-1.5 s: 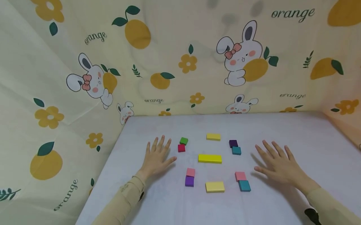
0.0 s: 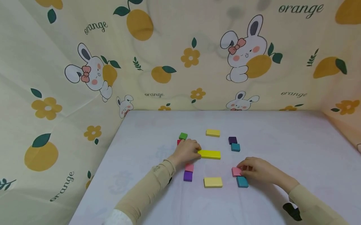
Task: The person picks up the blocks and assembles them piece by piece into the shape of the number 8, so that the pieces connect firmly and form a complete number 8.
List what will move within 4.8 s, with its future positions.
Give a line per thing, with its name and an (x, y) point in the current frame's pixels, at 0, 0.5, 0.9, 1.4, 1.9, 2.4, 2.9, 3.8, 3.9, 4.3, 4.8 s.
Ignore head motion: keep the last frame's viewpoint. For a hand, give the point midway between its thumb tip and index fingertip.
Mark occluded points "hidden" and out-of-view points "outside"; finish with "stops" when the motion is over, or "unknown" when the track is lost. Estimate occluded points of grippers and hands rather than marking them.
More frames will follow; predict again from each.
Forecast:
pink square block: (237, 171) (233, 167) (229, 162) (227, 162) stops
teal square block: (235, 148) (235, 148) (235, 148) (235, 148) (235, 148) (235, 148) (235, 147) (228, 148) (226, 149) stops
right hand: (241, 171) (237, 166) (233, 162) (231, 161) (230, 161) (238, 151) (241, 147) (232, 149) (231, 149) stops

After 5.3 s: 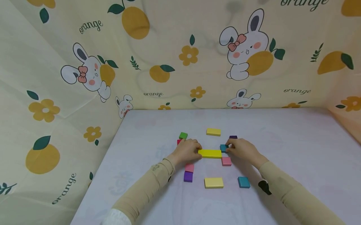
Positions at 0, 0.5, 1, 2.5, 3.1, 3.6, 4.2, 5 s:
red square block: (179, 142) (180, 142) (181, 143) (192, 146) stops
left hand: (205, 153) (201, 149) (186, 144) (195, 146) (197, 146) (198, 146) (195, 159) (193, 165)

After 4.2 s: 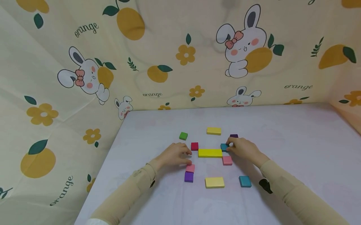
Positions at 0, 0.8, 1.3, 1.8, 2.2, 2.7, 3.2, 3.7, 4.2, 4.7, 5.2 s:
pink square block: (190, 168) (191, 166) (193, 162) stops
teal square block: (245, 181) (245, 181) (245, 181) (245, 181) (245, 181) (245, 181) (245, 181) (245, 181) (244, 181) (236, 177) (228, 172)
right hand: (230, 149) (230, 149) (230, 149) (229, 149) (229, 149) (230, 148) (237, 156) (243, 175) (246, 181) (239, 178) (232, 174)

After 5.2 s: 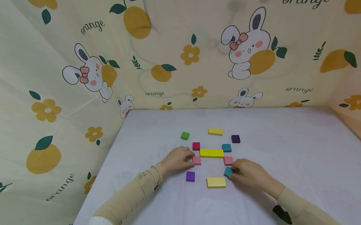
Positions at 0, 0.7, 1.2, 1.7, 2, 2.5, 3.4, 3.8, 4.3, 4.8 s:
bright purple square block: (191, 176) (191, 176) (191, 176) (190, 176) (190, 175) (196, 172) (199, 170) stops
left hand: (198, 161) (198, 161) (197, 164) (193, 175) (191, 175) (196, 174) (199, 172) stops
right hand: (234, 175) (232, 173) (232, 174) (232, 174) (233, 174) (233, 174) (233, 175) (232, 175) (232, 174) (226, 179)

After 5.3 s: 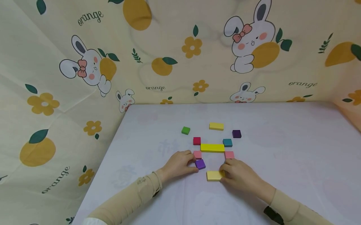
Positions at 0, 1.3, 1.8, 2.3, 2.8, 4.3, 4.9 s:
dark purple square block: (237, 134) (237, 134) (237, 134) (237, 134) (236, 134) (230, 134) (226, 135)
right hand: (224, 176) (232, 169) (231, 169) (229, 167) (238, 140) (235, 132) (230, 132)

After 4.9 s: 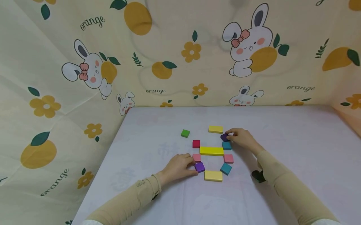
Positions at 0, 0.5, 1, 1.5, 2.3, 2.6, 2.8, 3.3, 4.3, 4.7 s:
green square block: (185, 133) (185, 133) (185, 133) (185, 133) (185, 133) (188, 133) (191, 133) (197, 133) (200, 136) (200, 137)
left hand: (200, 169) (200, 169) (198, 168) (191, 142) (189, 133) (191, 133) (193, 133) (199, 133) (202, 135) (202, 135)

